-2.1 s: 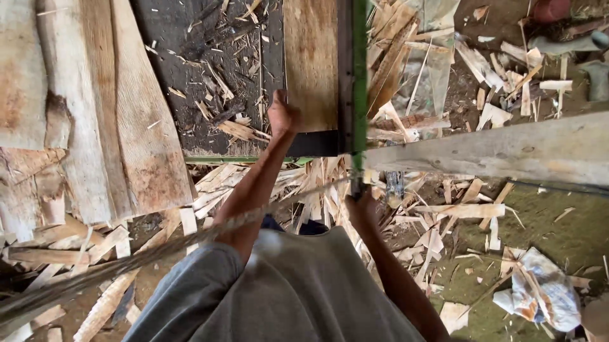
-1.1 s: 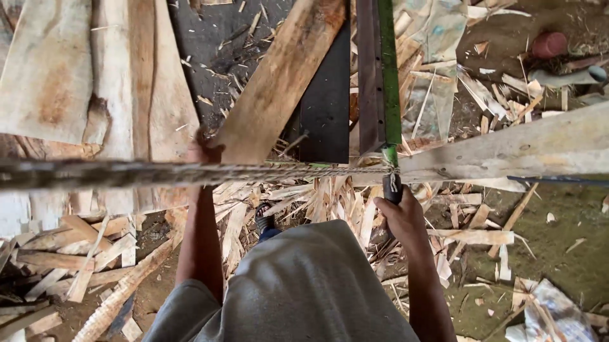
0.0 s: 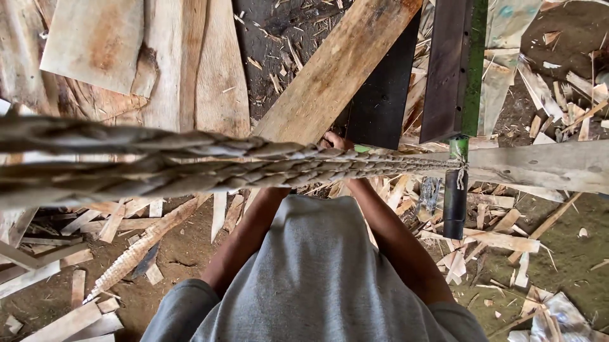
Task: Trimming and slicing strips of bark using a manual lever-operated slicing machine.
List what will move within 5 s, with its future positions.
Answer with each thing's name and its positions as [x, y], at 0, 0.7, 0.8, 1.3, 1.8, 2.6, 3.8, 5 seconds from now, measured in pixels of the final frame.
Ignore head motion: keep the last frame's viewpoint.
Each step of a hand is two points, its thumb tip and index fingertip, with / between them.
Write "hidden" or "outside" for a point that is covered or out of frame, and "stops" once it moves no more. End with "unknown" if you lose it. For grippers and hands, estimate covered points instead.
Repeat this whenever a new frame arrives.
green lever blade with black handle: [461, 76] [461, 76] [461, 76] [463, 94] [441, 90] [434, 93] [468, 87] [468, 87]
narrow rectangular bark strip: [333, 76] [289, 68] [299, 70] [279, 73] [295, 60] [304, 70] [272, 100] [310, 103]
left hand: [247, 147]/[242, 142] [226, 147]/[234, 130] [249, 130]/[251, 127] [231, 85]/[234, 80] [280, 65]/[268, 64] [282, 76]/[274, 76] [310, 121]/[299, 117] [317, 121]/[317, 118]
right hand: [324, 141]/[334, 132] [422, 186]/[420, 188] [434, 182]/[430, 179] [437, 191]/[442, 188] [417, 184]/[425, 182] [397, 196]/[407, 193] [404, 185]/[425, 166] [430, 155]/[428, 150]

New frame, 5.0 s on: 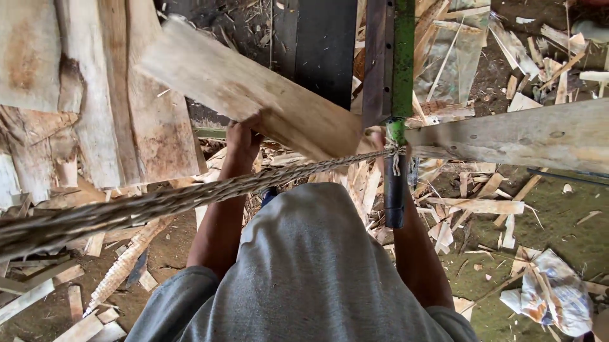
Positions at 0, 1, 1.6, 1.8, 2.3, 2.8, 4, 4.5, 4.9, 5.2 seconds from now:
green lever blade with black handle: [394, 65] [394, 49] [390, 68] [392, 56] outside stops
narrow rectangular bark strip: [249, 93] [250, 60] [269, 76] [241, 70] [263, 131] [208, 107] hidden hidden hidden hidden
wide flared bark sheet with orange stain: [29, 48] [29, 48] [29, 48] [29, 48] [29, 48] [29, 48] [29, 48] outside outside outside
left hand: [259, 112]/[262, 108] [275, 71]/[266, 75] [275, 76]/[263, 82] [263, 81]/[252, 84] [249, 138]/[245, 132] [230, 137]/[225, 129] [115, 168]/[85, 167] [76, 98]/[78, 102] [50, 93]/[54, 99] [121, 144]/[125, 148]
right hand: [383, 134]/[382, 129] [381, 175]/[398, 159] [360, 186]/[367, 183] [373, 181]/[379, 184] [320, 181]/[323, 170] [307, 165]/[311, 158] [202, 185]/[202, 182] [229, 182]/[230, 179] [238, 179]/[239, 176] [213, 178]/[216, 169]

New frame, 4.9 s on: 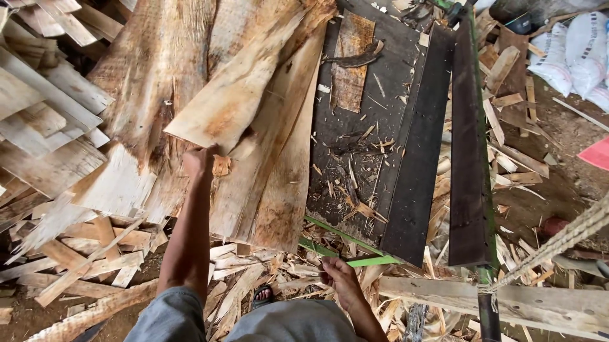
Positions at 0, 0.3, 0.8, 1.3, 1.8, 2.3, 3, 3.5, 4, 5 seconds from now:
green lever blade with black handle: [473, 161] [473, 161] [473, 161] [473, 161] [473, 161] [473, 161] [473, 161] [473, 161] [473, 161] [472, 199]
wide flared bark sheet with orange stain: [243, 81] [269, 123] [290, 157] [272, 175] [268, 164] [368, 147] [394, 195] [381, 189] [394, 187] [400, 168]
left hand: [214, 145]/[211, 149] [267, 201]/[264, 205] [284, 283]/[274, 275] [247, 266]/[254, 249] [249, 255]/[260, 253] [380, 247]/[382, 224] [379, 306]/[372, 281] [333, 274]/[335, 275] [364, 276]/[361, 274] [383, 232]/[373, 219]
right hand: [325, 265]/[322, 262] [328, 255]/[322, 248] [296, 255]/[300, 239] [245, 292]/[259, 236] [283, 269]/[293, 235] [320, 260]/[327, 244] [419, 318]/[406, 296] [415, 302]/[406, 298] [421, 307]/[417, 306] [446, 305]/[448, 302]

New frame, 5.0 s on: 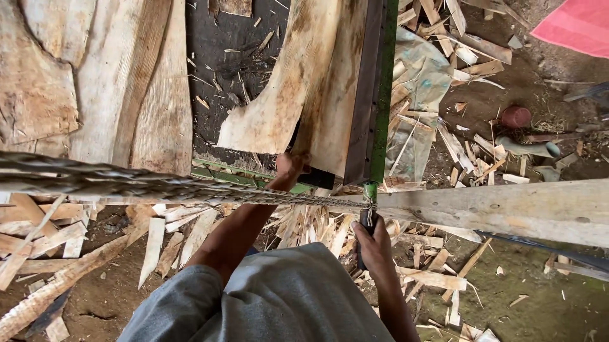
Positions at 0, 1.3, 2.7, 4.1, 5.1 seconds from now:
green lever blade with black handle: [375, 105] [381, 89] [381, 89] [387, 96] [385, 78]
wide flared bark sheet with orange stain: [314, 81] [304, 90] [316, 71] [295, 102] [213, 103]
left hand: [309, 159]/[300, 146] [290, 195]/[296, 197] [278, 122]/[305, 135] [224, 174]/[236, 171] [230, 156]/[250, 156]
right hand: [355, 223]/[362, 219] [360, 216]/[346, 216] [255, 214]/[260, 203] [368, 239]/[374, 230] [370, 230]/[377, 217]

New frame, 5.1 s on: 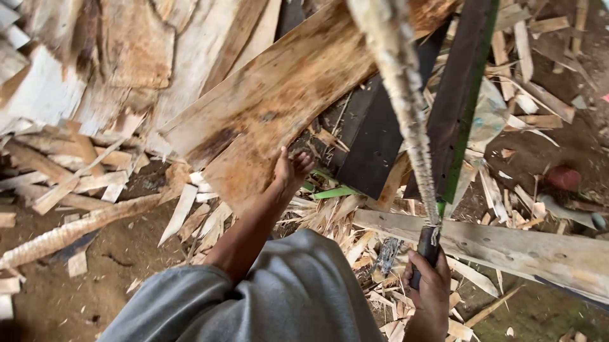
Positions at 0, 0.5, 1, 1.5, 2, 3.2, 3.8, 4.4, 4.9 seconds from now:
green lever blade with black handle: [459, 109] [443, 133] [447, 134] [453, 134] [453, 144] [479, 166] [454, 140] [442, 130] [445, 131]
wide flared bark sheet with orange stain: [281, 95] [280, 86] [244, 89] [217, 79] [261, 98] [304, 76] [265, 66] [332, 80] [332, 87]
left hand: [282, 148]/[300, 152] [246, 162]/[261, 159] [204, 136]/[212, 136] [153, 126]/[154, 124] [210, 116]/[215, 114] [247, 75]/[247, 72] [347, 120]/[348, 116] [323, 137]/[326, 126] [241, 125]/[250, 119]
right hand: [412, 252]/[420, 241] [404, 253]/[413, 240] [403, 255]/[410, 246] [412, 256]/[419, 246] [412, 254]/[419, 243] [447, 264]/[459, 257] [414, 251]/[419, 255] [399, 243]/[405, 248] [400, 241]/[407, 245]

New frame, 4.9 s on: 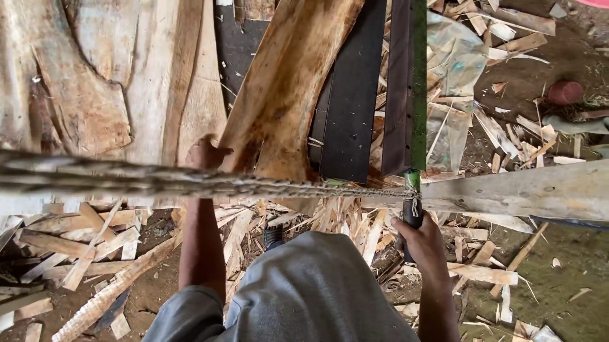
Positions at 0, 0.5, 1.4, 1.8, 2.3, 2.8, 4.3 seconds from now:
wide flared bark sheet with orange stain: [285, 85] [288, 89] [307, 102] [330, 100] [340, 91] [340, 86] [348, 78]
left hand: [209, 151]/[217, 143] [210, 148]/[221, 144] [250, 165]/[260, 171] [279, 158]/[287, 144] [288, 145]/[300, 124] [304, 132]/[304, 108] [382, 238]/[385, 232]

